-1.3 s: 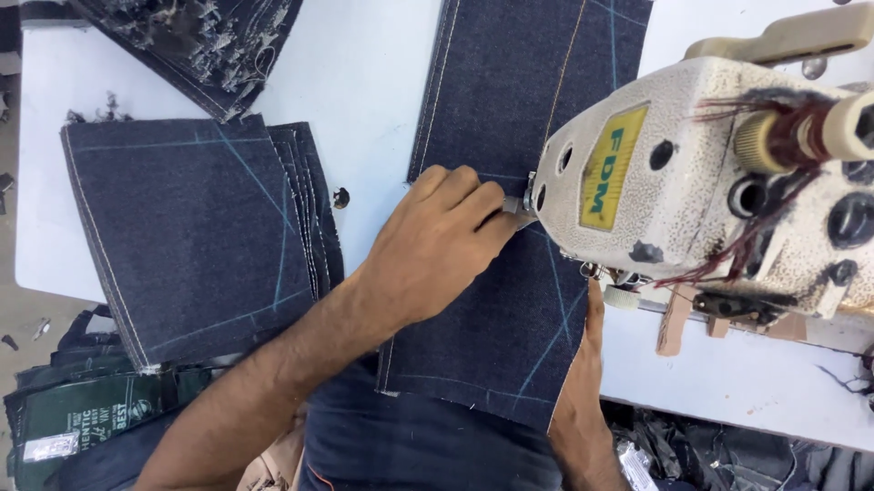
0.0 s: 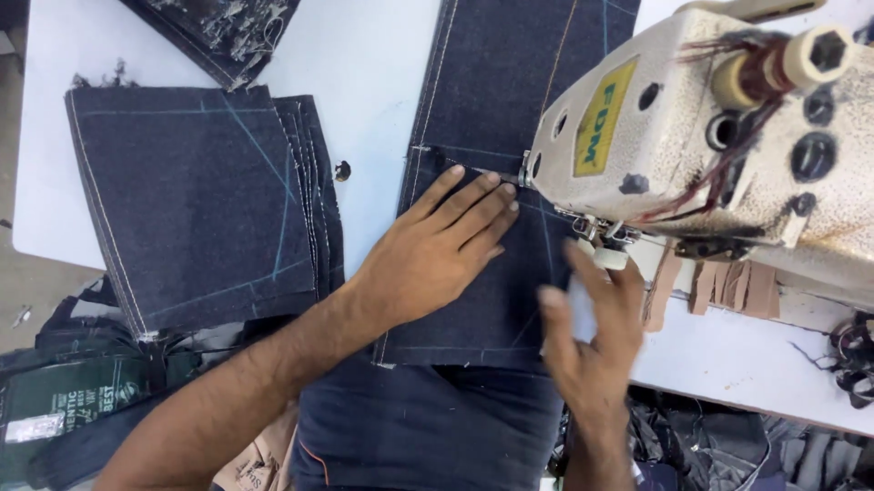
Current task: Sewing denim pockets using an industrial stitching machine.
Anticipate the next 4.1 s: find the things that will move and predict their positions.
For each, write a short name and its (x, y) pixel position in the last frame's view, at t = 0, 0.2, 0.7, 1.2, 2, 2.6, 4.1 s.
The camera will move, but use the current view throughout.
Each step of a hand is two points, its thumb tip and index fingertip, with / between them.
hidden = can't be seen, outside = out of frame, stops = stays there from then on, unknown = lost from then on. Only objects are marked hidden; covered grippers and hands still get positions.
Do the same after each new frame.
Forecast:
chalk-marked denim pocket piece: (478, 273) (484, 277) (480, 260) (489, 247) (485, 258) (487, 256) (481, 227)
left hand: (496, 252)/(509, 212) (500, 251)/(510, 204) (499, 236)/(512, 191) (482, 247)/(507, 217) (476, 322)/(476, 304) (462, 355)/(469, 334) (458, 333)/(476, 318)
right hand: (567, 289)/(600, 256) (510, 265)/(525, 223) (511, 251)/(529, 208) (523, 271)/(541, 234) (520, 369)/(553, 345) (465, 369)/(483, 350) (477, 366)/(495, 330)

